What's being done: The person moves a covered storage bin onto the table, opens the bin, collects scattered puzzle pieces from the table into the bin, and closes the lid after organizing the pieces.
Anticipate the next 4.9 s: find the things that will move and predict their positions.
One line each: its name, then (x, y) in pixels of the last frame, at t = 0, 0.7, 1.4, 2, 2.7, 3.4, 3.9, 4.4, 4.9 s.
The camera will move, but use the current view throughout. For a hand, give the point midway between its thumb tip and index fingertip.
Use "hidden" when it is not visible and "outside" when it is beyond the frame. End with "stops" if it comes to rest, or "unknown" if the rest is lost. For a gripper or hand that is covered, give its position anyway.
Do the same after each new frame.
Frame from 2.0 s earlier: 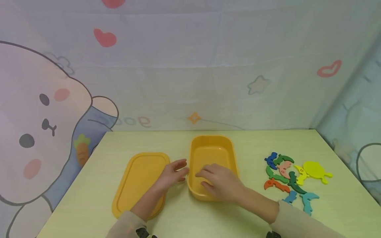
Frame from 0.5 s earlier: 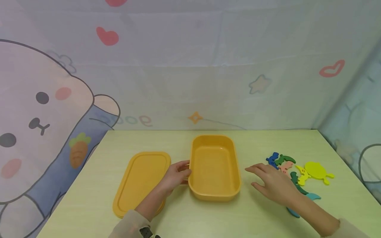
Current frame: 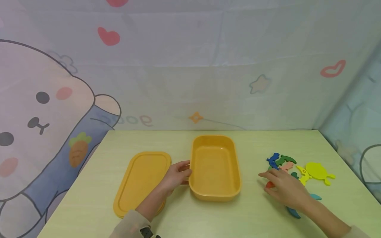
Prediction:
orange dinosaur puzzle piece: (271, 185) (271, 185) (269, 185) (269, 185) (268, 178) (260, 167) (249, 167) (239, 168) (230, 173)
right hand: (256, 179) (261, 183) (261, 182) (260, 182) (260, 175) (254, 166) (244, 166) (234, 167) (225, 171)

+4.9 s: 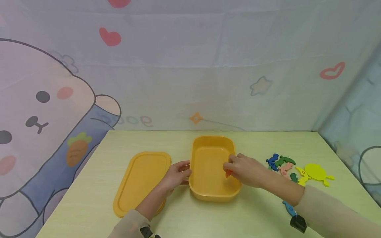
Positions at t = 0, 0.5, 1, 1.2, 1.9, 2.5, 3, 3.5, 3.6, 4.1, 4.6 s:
orange dinosaur puzzle piece: (229, 173) (222, 178) (218, 180) (217, 181) (218, 185) stops
right hand: (224, 171) (218, 174) (213, 177) (211, 178) (210, 177) (212, 174) (219, 170) (228, 163) (229, 162) (242, 164) (254, 171)

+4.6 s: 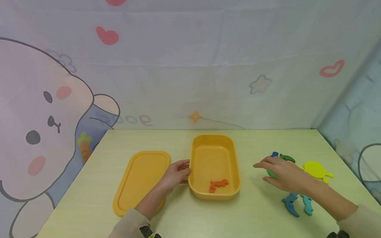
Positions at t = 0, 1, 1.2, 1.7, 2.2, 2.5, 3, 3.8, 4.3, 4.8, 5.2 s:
light blue dinosaur puzzle piece: (289, 203) (289, 203) (289, 203) (289, 203) (286, 206) (282, 205) (280, 203) (278, 196) (274, 184) (268, 173) (261, 168)
right hand: (253, 170) (269, 191) (273, 193) (278, 198) (273, 199) (275, 199) (274, 197) (272, 192) (269, 181) (263, 171) (257, 165)

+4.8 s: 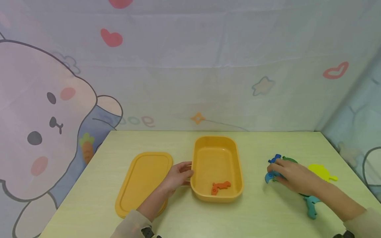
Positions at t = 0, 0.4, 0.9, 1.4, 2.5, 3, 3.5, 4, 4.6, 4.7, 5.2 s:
light blue dinosaur puzzle piece: (271, 176) (264, 170) (254, 165) (243, 163) (220, 168) (214, 170) (209, 172) (212, 181) stops
right hand: (266, 173) (259, 168) (250, 163) (240, 161) (218, 166) (212, 167) (208, 169) (206, 168) (212, 165) (214, 164) (228, 158)

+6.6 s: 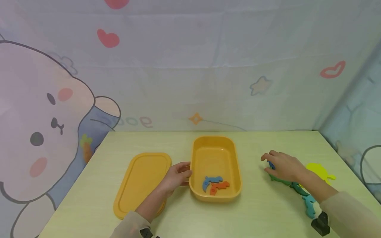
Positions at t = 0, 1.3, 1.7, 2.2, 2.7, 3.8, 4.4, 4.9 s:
light green dinosaur puzzle piece: (278, 180) (278, 180) (271, 175) (269, 174) (268, 174) (260, 161) (249, 154) (238, 152)
right hand: (258, 163) (260, 172) (260, 172) (259, 172) (259, 171) (252, 159) (241, 153) (231, 151)

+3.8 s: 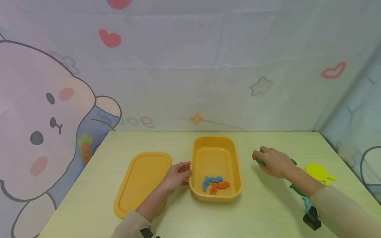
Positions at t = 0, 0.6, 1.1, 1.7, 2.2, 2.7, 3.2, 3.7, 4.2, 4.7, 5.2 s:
light green dinosaur puzzle piece: (261, 161) (249, 155) (238, 153) (227, 153) (219, 157) (216, 159) (214, 160) (222, 173) stops
right hand: (252, 159) (242, 153) (231, 151) (221, 153) (215, 157) (211, 158) (209, 159) (209, 158) (214, 153) (224, 149) (239, 146)

